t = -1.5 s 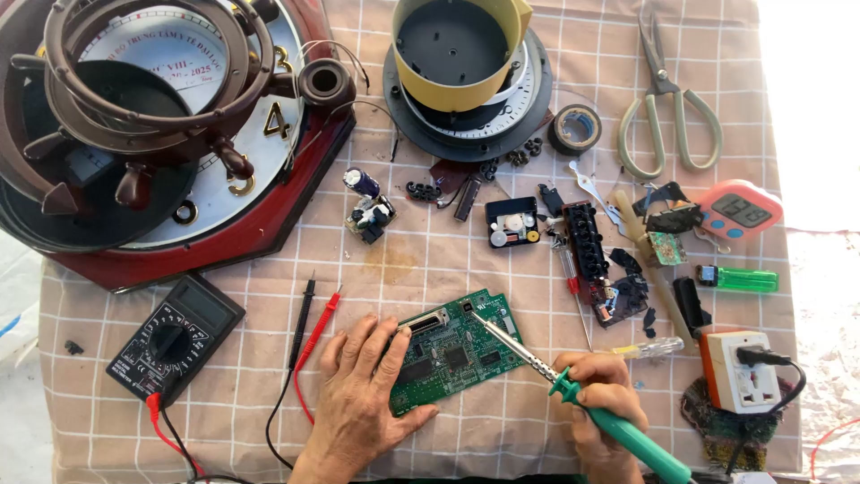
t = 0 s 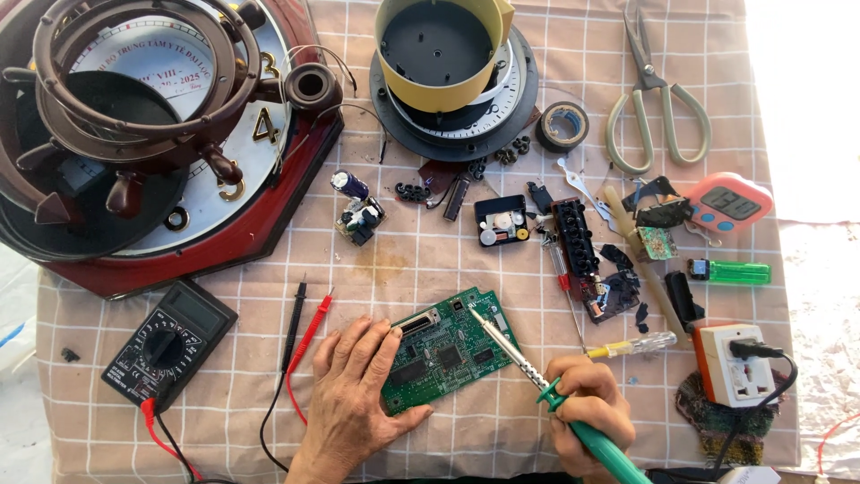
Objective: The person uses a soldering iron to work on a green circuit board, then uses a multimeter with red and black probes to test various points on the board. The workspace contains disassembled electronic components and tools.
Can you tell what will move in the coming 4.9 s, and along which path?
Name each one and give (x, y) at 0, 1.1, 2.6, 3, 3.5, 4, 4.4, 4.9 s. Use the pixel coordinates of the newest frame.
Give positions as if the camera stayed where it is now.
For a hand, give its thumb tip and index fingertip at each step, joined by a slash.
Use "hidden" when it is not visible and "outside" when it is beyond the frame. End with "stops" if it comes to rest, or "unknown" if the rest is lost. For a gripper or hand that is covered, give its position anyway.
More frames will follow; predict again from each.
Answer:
green-handled soldering iron: (559, 403) (547, 408) (540, 408) (540, 407) (597, 401) stops
right hand: (553, 411)/(559, 419) (542, 415)/(550, 426) (542, 412)/(537, 421) (542, 414)/(538, 421) (612, 418)/(596, 412) stops

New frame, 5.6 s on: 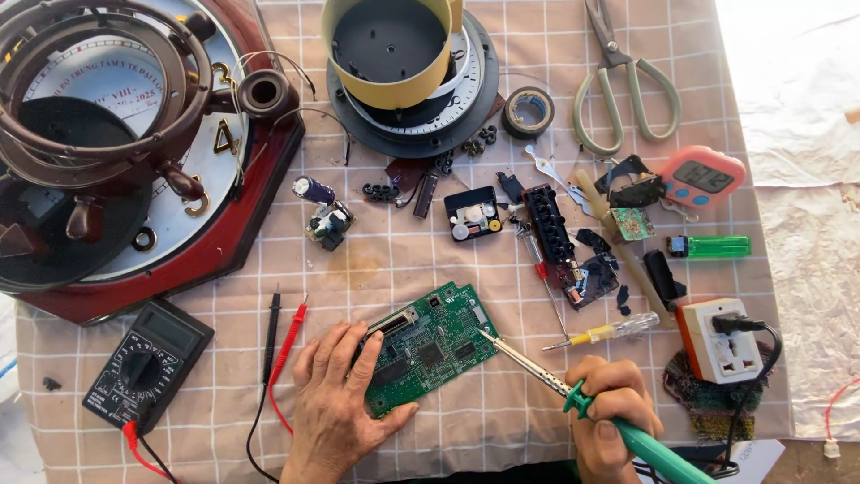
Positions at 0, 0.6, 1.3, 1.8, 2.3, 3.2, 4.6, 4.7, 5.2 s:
green-handled soldering iron: (585, 403) (566, 409) (559, 406) (542, 400) (526, 393) (524, 391) (508, 399) (506, 399) (503, 404)
right hand: (603, 421)/(591, 417) (575, 425)/(568, 424) (568, 427)/(561, 419) (547, 419)/(543, 418) (525, 406)/(522, 409) (518, 402)/(521, 405) (514, 419)/(505, 420) (509, 420)/(503, 420) (503, 413)/(501, 427)

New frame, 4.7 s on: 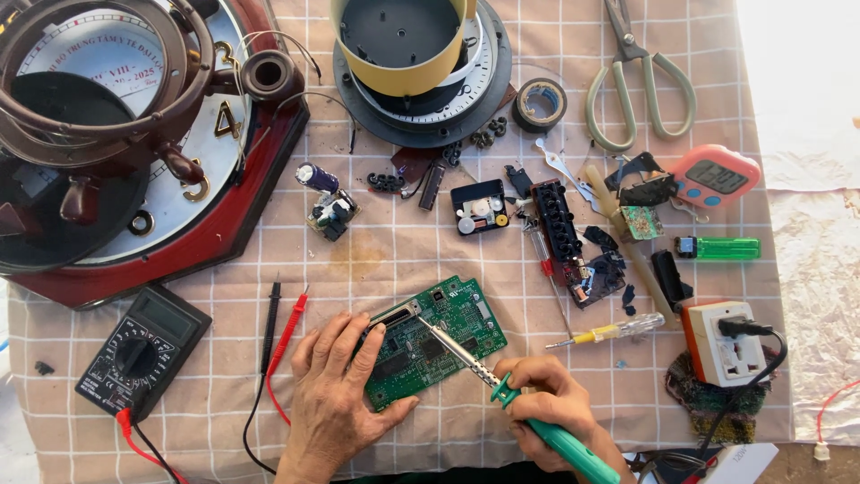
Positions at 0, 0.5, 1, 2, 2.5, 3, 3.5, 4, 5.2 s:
right hand: (514, 418)/(508, 417) (508, 411)/(506, 425) (499, 405)/(498, 424) (513, 420)/(500, 417) (520, 417)/(507, 432) (505, 412)/(499, 430) (499, 413)/(496, 428) (507, 419)/(496, 415) (521, 426)/(509, 423)

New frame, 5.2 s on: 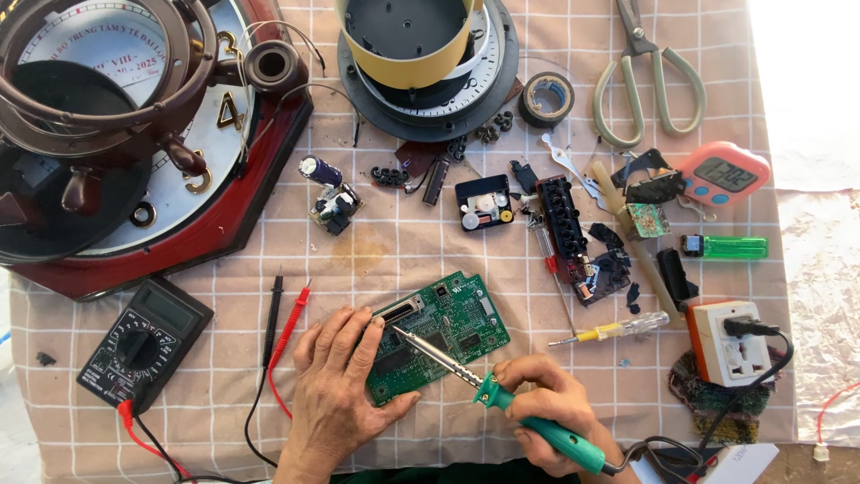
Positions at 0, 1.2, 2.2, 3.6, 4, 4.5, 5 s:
green-handled soldering iron: (500, 398) (515, 393) (530, 390) (541, 384) (544, 384) (545, 383) (551, 387)
right hand: (522, 425)/(510, 422) (541, 418)/(527, 410) (553, 417)/(540, 407) (566, 410)/(553, 403) (569, 411)/(554, 401) (570, 412)/(556, 404) (576, 416)/(561, 403)

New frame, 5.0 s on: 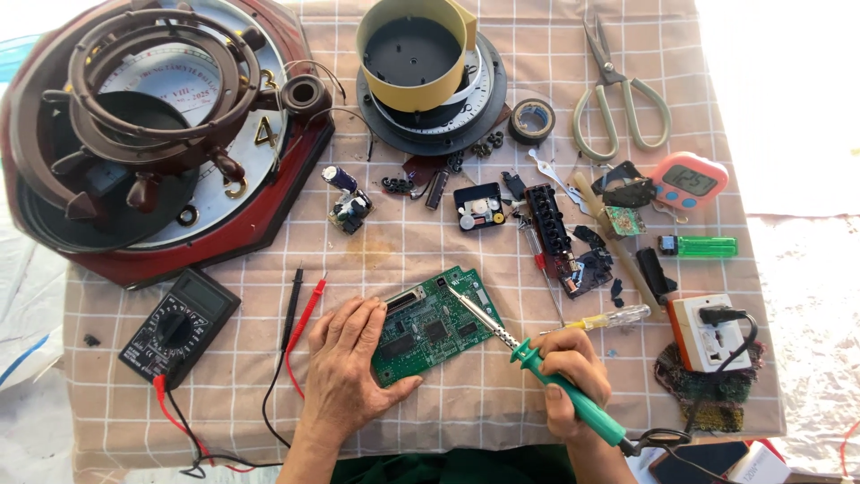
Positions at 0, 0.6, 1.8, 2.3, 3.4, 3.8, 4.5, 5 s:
green-handled soldering iron: (532, 360) (543, 373) (552, 380) (548, 375) (554, 362) (546, 367) (540, 361) (523, 370)
right hand: (553, 382)/(543, 376) (559, 382)/(546, 378) (587, 376)/(566, 380) (578, 370)/(563, 377) (568, 355)/(564, 366) (559, 363)/(554, 371) (553, 358)/(550, 364) (529, 366)/(527, 375)

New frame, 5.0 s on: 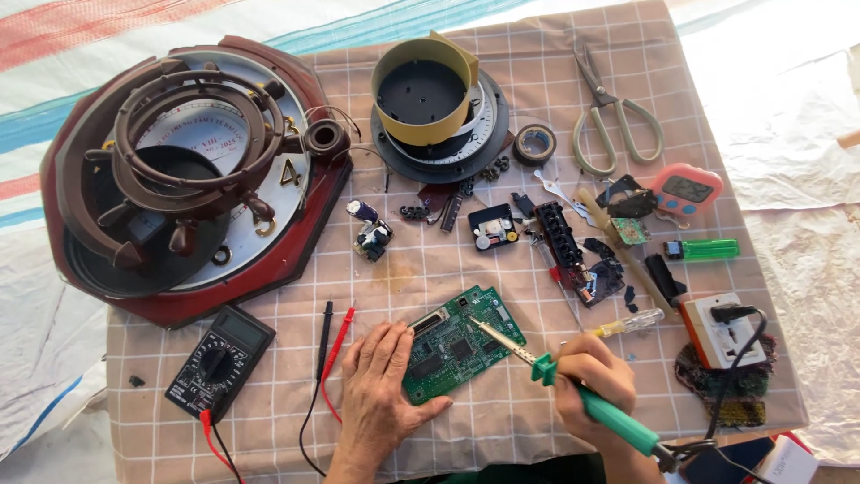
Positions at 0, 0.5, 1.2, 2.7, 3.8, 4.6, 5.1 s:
green-handled soldering iron: (554, 375) (533, 371) (566, 367) (550, 375) (540, 377) (500, 453) (499, 456)
green circuit board: (456, 346) (452, 349) (445, 338) (440, 328) (435, 322) (445, 323) (445, 326)
left hand: (453, 396)/(410, 334) (447, 396)/(413, 344) (393, 364)/(349, 317) (397, 350)/(393, 312) (391, 347)/(386, 312) (399, 350)/(396, 315) (400, 352)/(401, 317)
right hand: (559, 371)/(558, 380) (529, 367)/(533, 375) (578, 358)/(574, 367) (564, 373)/(560, 376) (540, 389)/(539, 384) (499, 474)/(501, 475) (496, 477)/(497, 480)

